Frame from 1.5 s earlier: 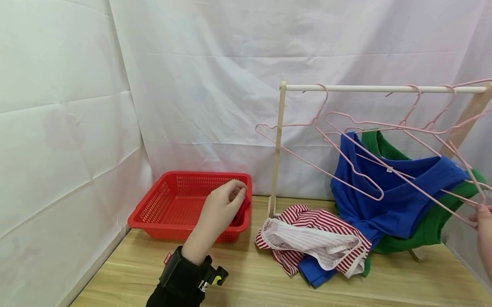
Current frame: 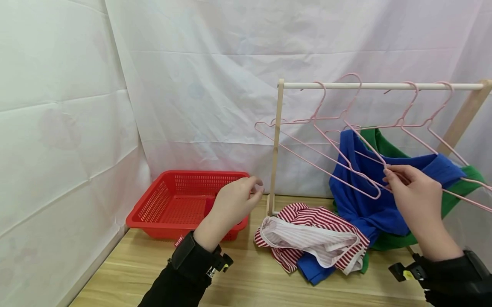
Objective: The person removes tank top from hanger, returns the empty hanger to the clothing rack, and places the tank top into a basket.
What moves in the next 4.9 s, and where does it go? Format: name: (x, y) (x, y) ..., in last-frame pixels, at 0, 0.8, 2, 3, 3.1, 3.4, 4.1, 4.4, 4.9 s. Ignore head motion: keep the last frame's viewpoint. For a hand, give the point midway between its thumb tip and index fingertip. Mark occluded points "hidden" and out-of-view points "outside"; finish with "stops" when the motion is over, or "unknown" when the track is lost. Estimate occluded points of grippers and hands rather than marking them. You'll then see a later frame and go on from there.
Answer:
pink wire hanger: (346, 143) (337, 146) stops
left hand: (262, 190) (265, 192) (267, 196) (281, 231) (281, 235) (282, 243) (278, 235) (276, 232) (280, 243)
right hand: (389, 170) (381, 172) (362, 183) (321, 221) (321, 222) (319, 224) (322, 227) stops

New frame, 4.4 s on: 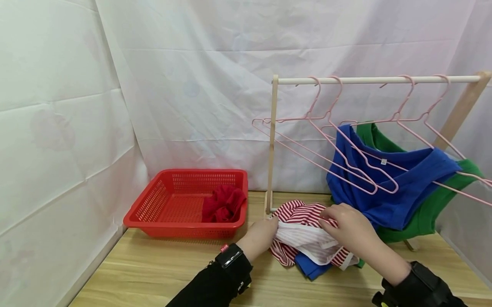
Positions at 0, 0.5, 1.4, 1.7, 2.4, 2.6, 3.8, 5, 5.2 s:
red and white striped top: (307, 234) (306, 235) (309, 235) (309, 234) (284, 222) (273, 214) (282, 219) (280, 223) (282, 223)
left hand: (274, 229) (278, 240) (279, 231) (281, 221) (264, 190) (267, 192) (291, 232) (278, 227) (277, 223)
right hand: (321, 224) (321, 224) (326, 222) (327, 219) (324, 208) (319, 210) (313, 218) (305, 228) (307, 221)

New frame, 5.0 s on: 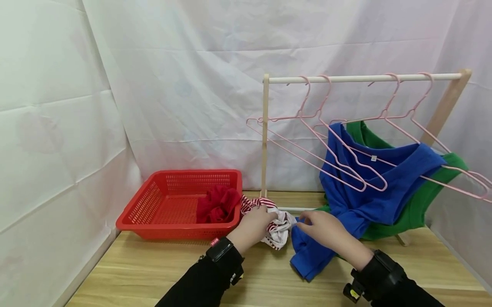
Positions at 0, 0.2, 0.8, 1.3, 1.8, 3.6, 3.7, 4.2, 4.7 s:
red and white striped top: (274, 221) (275, 220) (263, 204) (240, 191) (208, 193) hidden (192, 207) (193, 206) (178, 207)
left hand: (272, 225) (271, 221) (258, 199) (230, 188) (195, 191) unknown
right hand: (299, 225) (300, 219) (301, 208) (283, 202) (266, 200) (262, 211) (262, 211) (264, 210) (268, 204)

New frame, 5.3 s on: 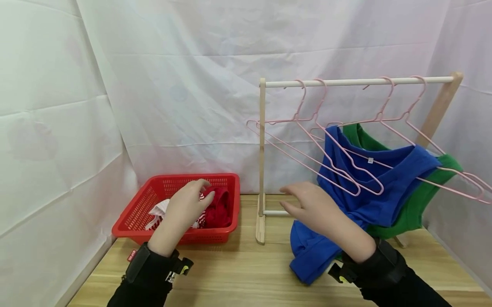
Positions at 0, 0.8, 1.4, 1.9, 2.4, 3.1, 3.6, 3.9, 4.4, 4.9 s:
blue top: (361, 200) (361, 200) (361, 200) (361, 200) (355, 197) (356, 198) (352, 191) (352, 194) (350, 200) (347, 207)
pink wire hanger: (381, 141) (381, 141) (381, 141) (381, 141) (379, 140) (379, 140) (384, 131) (386, 139) (381, 150) (369, 165)
left hand: (211, 193) (244, 190) (264, 195) (273, 201) (272, 202) (269, 202) (267, 201) (265, 201) (261, 203) (258, 206)
right hand: (280, 199) (340, 168) (397, 154) (421, 151) (427, 157) (428, 159) (434, 161) (436, 168) (429, 179) (417, 189)

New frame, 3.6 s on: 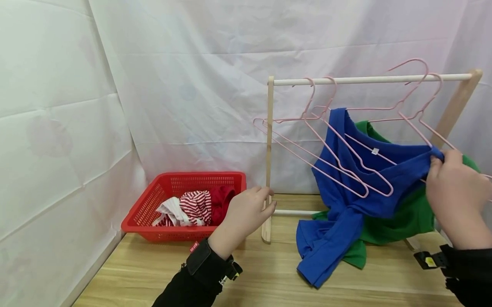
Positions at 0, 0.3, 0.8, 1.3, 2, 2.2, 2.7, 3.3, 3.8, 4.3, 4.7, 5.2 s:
blue top: (363, 194) (363, 196) (361, 203) (357, 210) (347, 220) (342, 224) (335, 229) (327, 236) (319, 240) (312, 242) (305, 241) (300, 236)
pink wire hanger: (396, 130) (398, 138) (392, 150) (379, 165) (356, 185) (348, 192) (338, 199) (327, 209) (316, 212) (307, 211) (297, 206) (294, 196)
left hand: (274, 200) (272, 200) (268, 203) (265, 205) (265, 208) (267, 208) (266, 199) (273, 203) (267, 213) (258, 216) (250, 213) (242, 203)
right hand: (449, 162) (451, 169) (443, 181) (430, 191) (401, 207) (394, 210) (383, 218) (371, 224) (361, 226) (348, 222) (339, 213) (337, 201)

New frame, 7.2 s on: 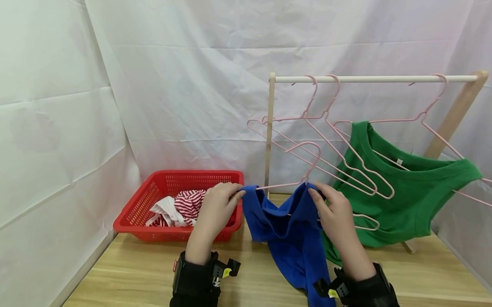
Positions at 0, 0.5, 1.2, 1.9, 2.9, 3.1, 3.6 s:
blue top: (294, 235) (293, 235) (292, 231) (291, 224) (296, 229) (299, 233) (298, 235)
pink wire hanger: (301, 197) (301, 197) (311, 196) (318, 191) (317, 192) (313, 194) (311, 198)
left hand: (244, 192) (242, 192) (227, 187) (219, 186) (238, 189) (238, 188) (241, 195)
right hand: (311, 188) (311, 190) (324, 185) (333, 181) (332, 182) (328, 184) (324, 186)

